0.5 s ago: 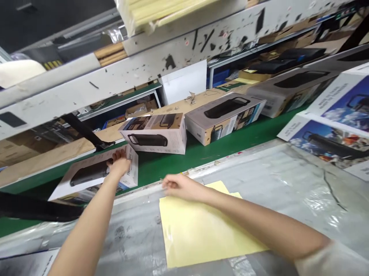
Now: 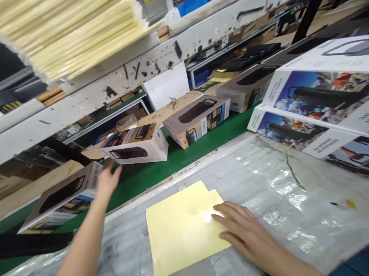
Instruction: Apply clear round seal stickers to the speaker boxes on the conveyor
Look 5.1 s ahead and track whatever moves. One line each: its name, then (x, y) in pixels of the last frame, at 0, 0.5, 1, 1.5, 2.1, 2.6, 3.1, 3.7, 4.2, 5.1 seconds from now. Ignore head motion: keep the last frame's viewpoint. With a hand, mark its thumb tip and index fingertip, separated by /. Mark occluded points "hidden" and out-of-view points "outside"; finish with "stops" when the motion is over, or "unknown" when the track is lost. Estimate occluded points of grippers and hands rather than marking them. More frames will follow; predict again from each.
yellow sticker backing sheets: (186, 226) (188, 220) (191, 218) (189, 220) (188, 220) (188, 220) (188, 224) (192, 236) (194, 236) (196, 241)
left hand: (121, 168)/(120, 159) (169, 223)/(172, 210) (182, 238)/(186, 223) (192, 250)/(195, 243) (185, 252)/(192, 245) (148, 231)/(156, 220) (156, 205)/(159, 208) (143, 204)/(151, 206) outside unknown
right hand: (223, 228)/(213, 219) (211, 227)/(209, 229) (216, 219)/(211, 223) (206, 233)/(207, 244) (210, 234)/(204, 241) (214, 238)/(205, 242) (203, 209)/(195, 197) (219, 240)/(199, 222) (220, 246)/(193, 238) (219, 230)/(208, 205)

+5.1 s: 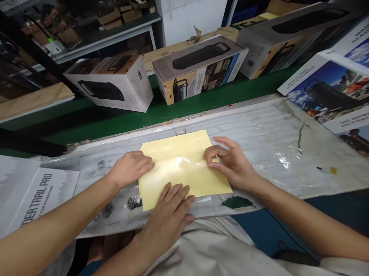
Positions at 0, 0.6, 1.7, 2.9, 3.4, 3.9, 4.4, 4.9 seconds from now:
white speaker box: (199, 68) (199, 68) (187, 61) (170, 68) (151, 73) (155, 77) (155, 76) (170, 79)
yellow sticker backing sheets: (182, 169) (176, 162) (174, 155) stops
right hand: (210, 162)/(210, 139) (235, 138)/(249, 100) (195, 76)/(196, 48) (157, 58)/(165, 57) (134, 79)/(131, 72) (134, 84)/(127, 75) (139, 76)/(132, 78) (143, 86)/(134, 87)

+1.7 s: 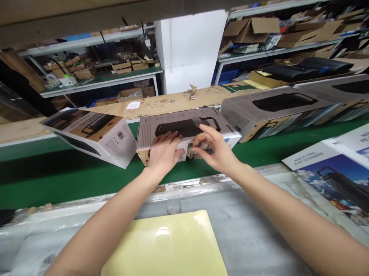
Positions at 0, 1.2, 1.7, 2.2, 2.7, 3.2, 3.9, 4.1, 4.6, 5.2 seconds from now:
white speaker box: (186, 133) (165, 144) (140, 155) (147, 151) (147, 149) (166, 148) (149, 161) stops
yellow sticker backing sheets: (164, 249) (164, 249) (164, 249) (164, 249) (164, 249) (164, 249) (168, 271) (168, 268) (168, 268) (167, 265)
left hand: (181, 151)/(182, 138) (139, 142)/(137, 138) unknown
right hand: (194, 148)/(196, 126) (152, 128)/(161, 124) (124, 143)/(124, 132) (125, 141)/(120, 132) (134, 131)/(125, 132) (136, 141)/(127, 140) (161, 239)/(162, 250) (162, 241)/(157, 246) (171, 241)/(170, 239) (182, 239)/(156, 242)

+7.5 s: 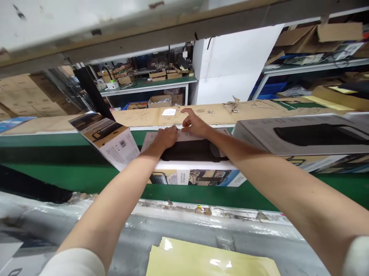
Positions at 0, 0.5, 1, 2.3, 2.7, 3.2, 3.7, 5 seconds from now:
white speaker box: (193, 157) (188, 157) (178, 155) (162, 154) (157, 155) (133, 158) stops
yellow sticker backing sheets: (210, 262) (210, 262) (210, 262) (210, 262) (210, 262) (210, 262) outside outside
left hand: (175, 130)/(176, 131) (172, 129)/(174, 129) (184, 126)/(176, 131) (207, 135)/(208, 137) (210, 133)/(205, 136) (188, 115)/(193, 114) outside outside
right hand: (182, 130)/(180, 112) (186, 130)/(178, 112) (239, 128)/(243, 125) (200, 139)/(214, 135) (200, 137)/(204, 145) outside outside outside

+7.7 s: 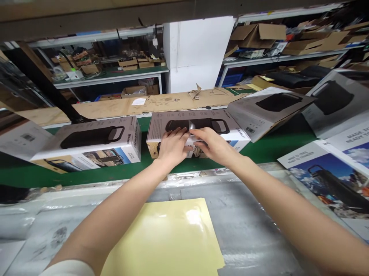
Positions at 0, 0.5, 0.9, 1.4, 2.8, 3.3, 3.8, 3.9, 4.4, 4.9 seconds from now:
white speaker box: (197, 134) (192, 134) (182, 136) (163, 137) (175, 137) (171, 141) (159, 156) stops
left hand: (189, 145)/(190, 133) (186, 146)/(188, 134) (153, 128)/(146, 117) (146, 135)/(149, 128) unknown
right hand: (196, 141)/(188, 129) (189, 137)/(193, 106) (179, 115)/(185, 110) (139, 125)/(141, 113) (138, 129)/(137, 131) (187, 217)/(181, 217) (188, 219)/(185, 225) (187, 219)/(184, 224) (191, 219)/(181, 223) (189, 220)/(183, 225)

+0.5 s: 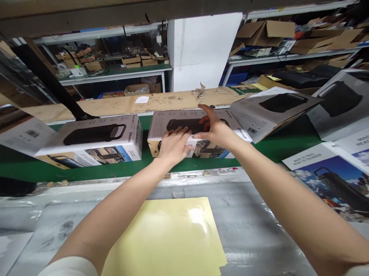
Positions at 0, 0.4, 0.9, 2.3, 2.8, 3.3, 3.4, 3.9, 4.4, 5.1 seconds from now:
white speaker box: (197, 133) (189, 135) (173, 136) (181, 136) (176, 139) (167, 154) stops
left hand: (191, 145)/(193, 133) (157, 127)/(150, 115) (151, 133)/(153, 126) unknown
right hand: (193, 136)/(198, 105) (185, 113)/(191, 109) (144, 123)/(145, 111) (143, 127)/(141, 128) (191, 215)/(184, 215) (191, 217)/(188, 223) (191, 217)/(187, 221) (194, 217)/(184, 220) (193, 218)/(186, 223) (196, 221)/(195, 228)

